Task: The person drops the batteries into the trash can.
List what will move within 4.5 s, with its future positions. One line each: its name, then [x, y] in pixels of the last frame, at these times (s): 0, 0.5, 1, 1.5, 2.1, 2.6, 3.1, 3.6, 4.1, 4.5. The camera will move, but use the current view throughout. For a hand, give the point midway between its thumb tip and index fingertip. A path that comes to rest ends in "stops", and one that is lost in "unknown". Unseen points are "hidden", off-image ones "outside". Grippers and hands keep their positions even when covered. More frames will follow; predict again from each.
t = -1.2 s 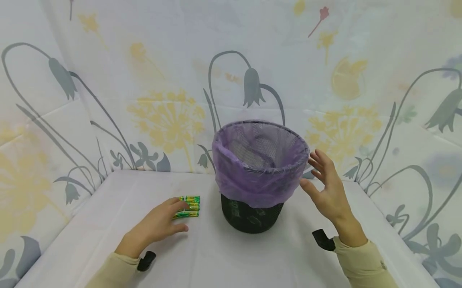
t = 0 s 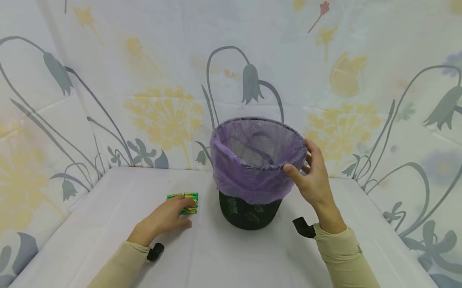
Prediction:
green and gold battery: [189, 211] [190, 213] [190, 214] [191, 212] [191, 212] [193, 213] [195, 211] [195, 191] [196, 152] [224, 132]
left hand: [196, 214] [197, 215] [197, 216] [198, 214] [197, 214] [198, 214] [200, 213] [198, 193] [200, 156] [226, 136]

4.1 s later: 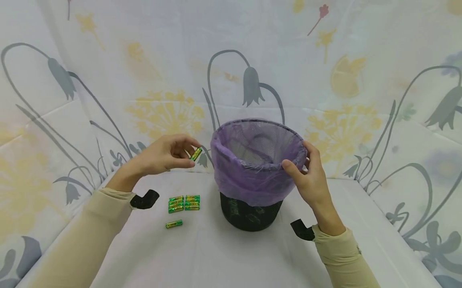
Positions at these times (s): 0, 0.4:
green and gold battery: [196, 154] [224, 134]
left hand: [200, 157] [226, 138]

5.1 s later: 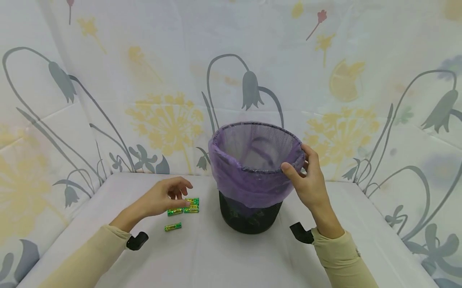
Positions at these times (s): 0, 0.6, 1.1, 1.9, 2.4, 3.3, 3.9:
green and gold battery: [173, 227] [173, 227] [176, 227] [176, 229] [175, 228] [179, 221] [201, 163]
left hand: [193, 197] [186, 217] [185, 224] [183, 228] [182, 230] [185, 223] [206, 167]

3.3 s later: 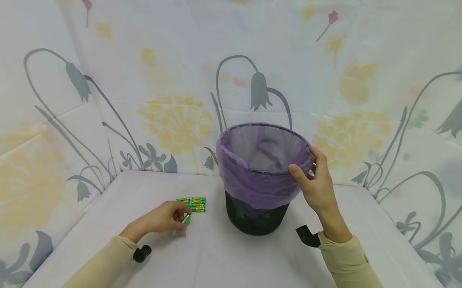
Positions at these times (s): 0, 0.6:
green and gold battery: [186, 219] [209, 162]
left hand: [191, 222] [214, 167]

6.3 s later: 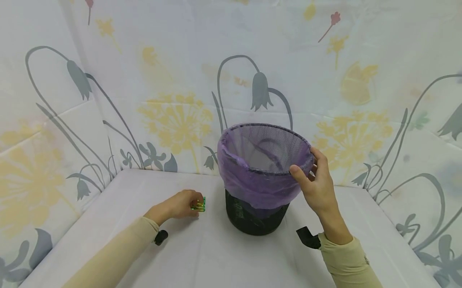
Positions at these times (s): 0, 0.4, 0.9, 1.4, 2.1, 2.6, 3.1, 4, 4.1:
green and gold battery: [198, 210] [200, 211] [201, 212] [203, 212] [203, 212] [203, 203] [200, 178] [228, 131] [234, 131]
left hand: [202, 210] [204, 214] [206, 214] [209, 216] [207, 216] [207, 206] [205, 181] [233, 134] [239, 134]

